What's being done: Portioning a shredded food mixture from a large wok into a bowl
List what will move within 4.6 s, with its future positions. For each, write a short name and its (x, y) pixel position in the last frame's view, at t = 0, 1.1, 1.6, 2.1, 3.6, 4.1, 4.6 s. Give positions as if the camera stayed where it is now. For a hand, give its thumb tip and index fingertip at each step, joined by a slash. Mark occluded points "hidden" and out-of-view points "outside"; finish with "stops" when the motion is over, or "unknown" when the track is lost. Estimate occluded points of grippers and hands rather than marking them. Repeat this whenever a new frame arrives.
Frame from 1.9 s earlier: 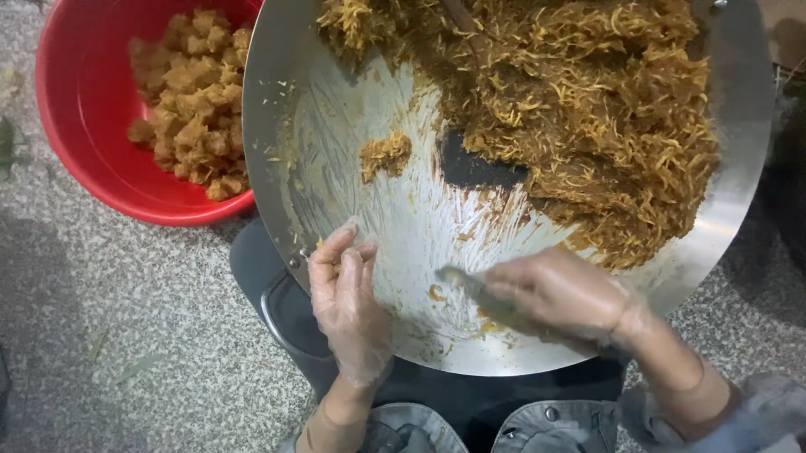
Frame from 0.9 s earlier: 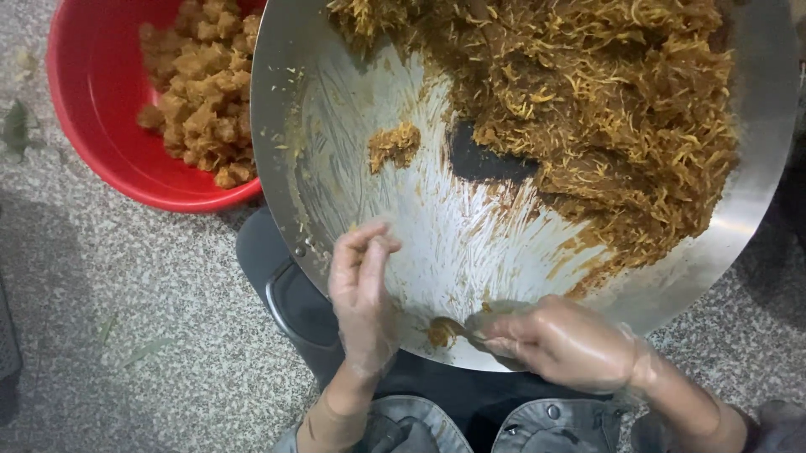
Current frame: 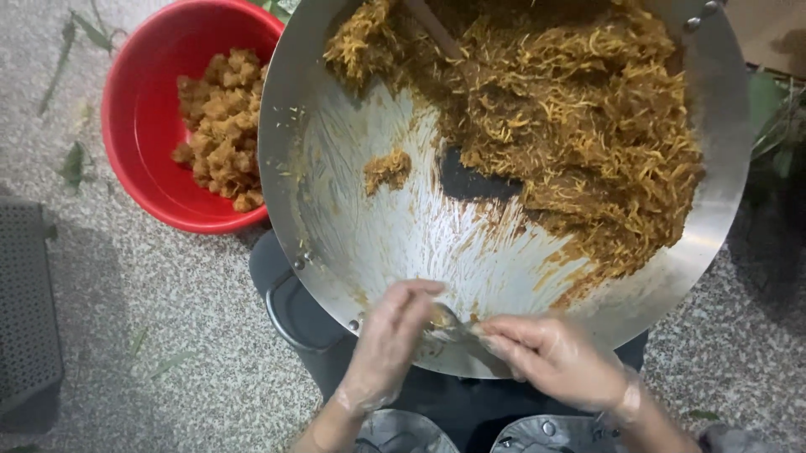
small metal spoon: (463, 328) (478, 273) (377, 162) (400, 270) (488, 320) (495, 304) (495, 299)
small ball of shredded food: hidden hidden (376, 154) (378, 264) hidden (410, 288) (417, 285)
left hand: (429, 306)/(448, 294) (289, 255)/(307, 247) (253, 238)/(216, 193) (288, 276)/(274, 243) (392, 251)/(415, 289) (407, 258)/(425, 250) (406, 252)/(425, 264)
right hand: (490, 347)/(469, 338) (493, 300)/(487, 276) (419, 200)/(392, 190) (437, 279)/(410, 281) (512, 356)/(500, 325) (518, 334)/(505, 307) (520, 329)/(509, 304)

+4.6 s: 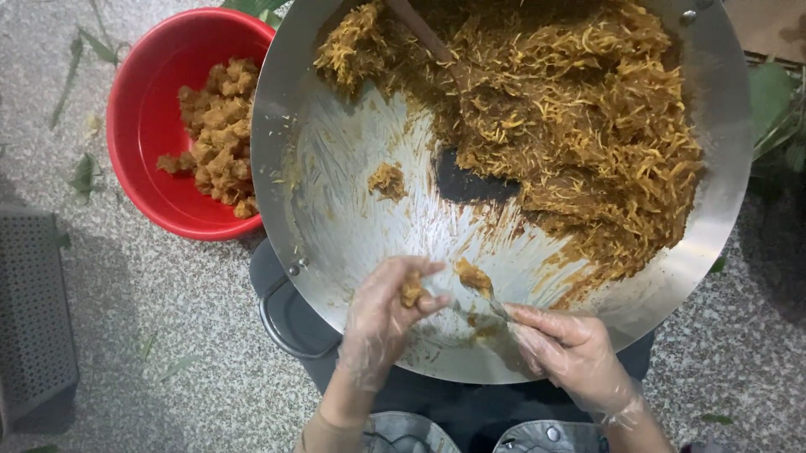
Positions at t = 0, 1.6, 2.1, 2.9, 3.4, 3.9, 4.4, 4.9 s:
small metal spoon: (494, 305) (493, 303) (491, 303) (490, 304) (500, 287) (482, 304) (484, 297) (493, 291)
small ball of shredded food: (412, 291) (213, 252) hidden hidden hidden hidden hidden hidden
clump of shredded food: (387, 181) (387, 181) (392, 182) (452, 265) (430, 272) (459, 271) (469, 267) (447, 264)
left hand: (400, 258)/(421, 270) (200, 221)/(244, 246) (371, 193)/(398, 150) (468, 284)/(473, 259) (437, 284)/(450, 259) (443, 256)/(451, 251) (455, 266)/(456, 259) (435, 257)/(433, 251)
right hand: (519, 335)/(507, 309) (519, 332)/(505, 309) (515, 333)/(502, 311) (506, 338)/(498, 307) (509, 324)/(506, 293) (499, 340)/(489, 313) (498, 333)/(491, 304) (505, 325)/(507, 299)

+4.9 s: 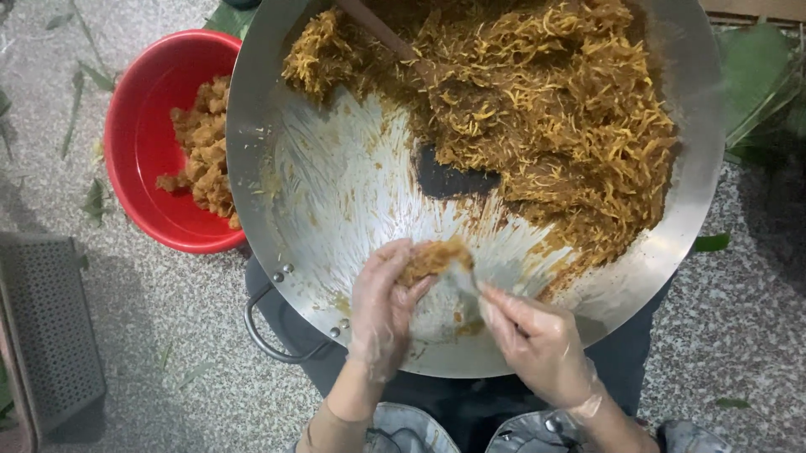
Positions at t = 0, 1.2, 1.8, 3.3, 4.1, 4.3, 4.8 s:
small metal spoon: (470, 283) (477, 277) (479, 279) (511, 268) (507, 267) (489, 281) (467, 288)
clump of shredded food: (428, 259) (398, 290) (397, 286) hidden hidden hidden hidden
small lump of shredded food: hidden (464, 224) (464, 224) (464, 224) (483, 238) (472, 246) (449, 262)
left hand: (408, 253)/(409, 247) (398, 252)/(413, 271) (394, 260)/(415, 267) (252, 189)/(204, 147) (468, 245)/(471, 255) (458, 253)/(467, 254) (448, 263)/(451, 263)
right hand: (483, 316)/(483, 290) (488, 313)/(485, 285) (491, 314)/(487, 286) (515, 305)/(514, 276) (513, 304)/(509, 278) (498, 314)/(496, 286) (481, 321)/(477, 298)

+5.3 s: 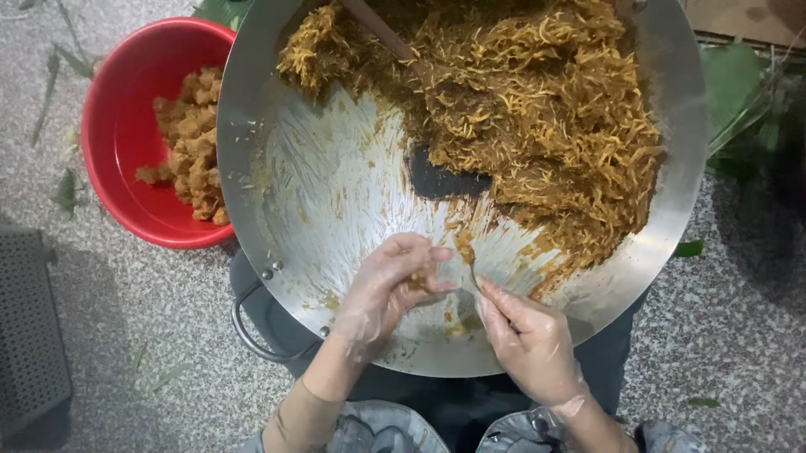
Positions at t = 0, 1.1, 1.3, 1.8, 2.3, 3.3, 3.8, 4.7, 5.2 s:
small metal spoon: (474, 274) (476, 269) (477, 270) (476, 268) (478, 270) (479, 270) (478, 269) (524, 203) (463, 305)
small lump of shredded food: (418, 279) (434, 249) (436, 245) hidden hidden hidden hidden hidden hidden
small scoop of shredded food: hidden hidden hidden hidden hidden hidden hidden (512, 197) (441, 294)
left hand: (431, 252)/(427, 252) (396, 292)/(451, 247) (415, 287)/(456, 238) (420, 307)/(428, 303) (407, 275)/(407, 276) (416, 296)/(422, 285) (371, 255)/(367, 316) (165, 173)/(133, 135) (373, 292)/(390, 255)
right hand: (480, 308)/(480, 282) (484, 305)/(484, 280) (484, 304)/(484, 279) (484, 304)/(484, 281) (485, 304)/(485, 278) (486, 302)/(485, 277) (484, 304)/(483, 278) (534, 243)/(535, 217) (477, 317)/(473, 332)

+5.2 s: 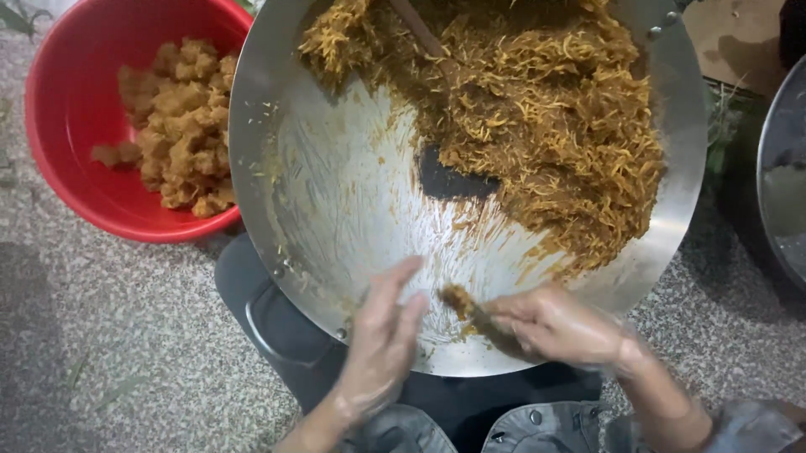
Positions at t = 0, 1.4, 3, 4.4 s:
small metal spoon: (479, 311) (502, 255) (565, 229) (496, 318)
left hand: (419, 299)/(422, 261) (429, 307)/(382, 304) (229, 174)/(200, 140) (451, 303)/(446, 265)
right hand: (495, 322)/(489, 337) (517, 294)/(510, 269) (610, 243)/(591, 219) (524, 331)/(496, 314)

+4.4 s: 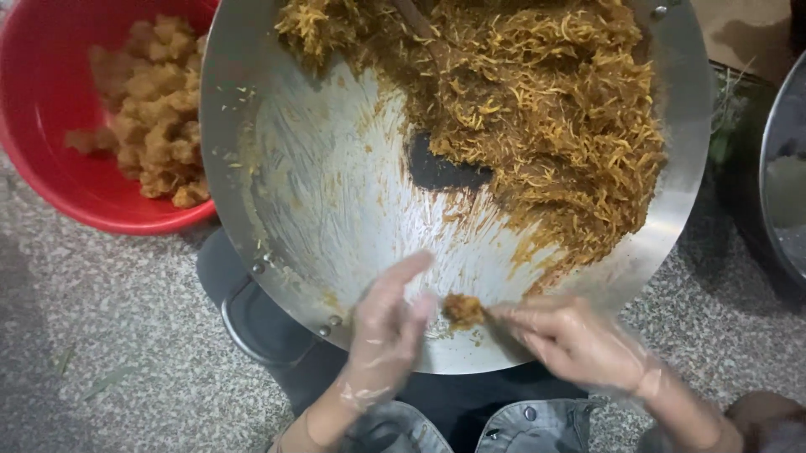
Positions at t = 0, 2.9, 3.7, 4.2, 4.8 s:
small metal spoon: (486, 313) (555, 290) (577, 241) (501, 313) (477, 251)
small scoop of shredded food: hidden (538, 283) (501, 296) (471, 306) (446, 293)
left hand: (437, 301)/(433, 260) (468, 300)/(459, 255) (467, 287)/(465, 323) (453, 282)/(468, 271) (439, 273)/(463, 266)
right hand: (515, 327)/(487, 309) (609, 324)/(566, 284) (589, 262)/(575, 224) (533, 335)/(502, 314) (499, 278)/(488, 255)

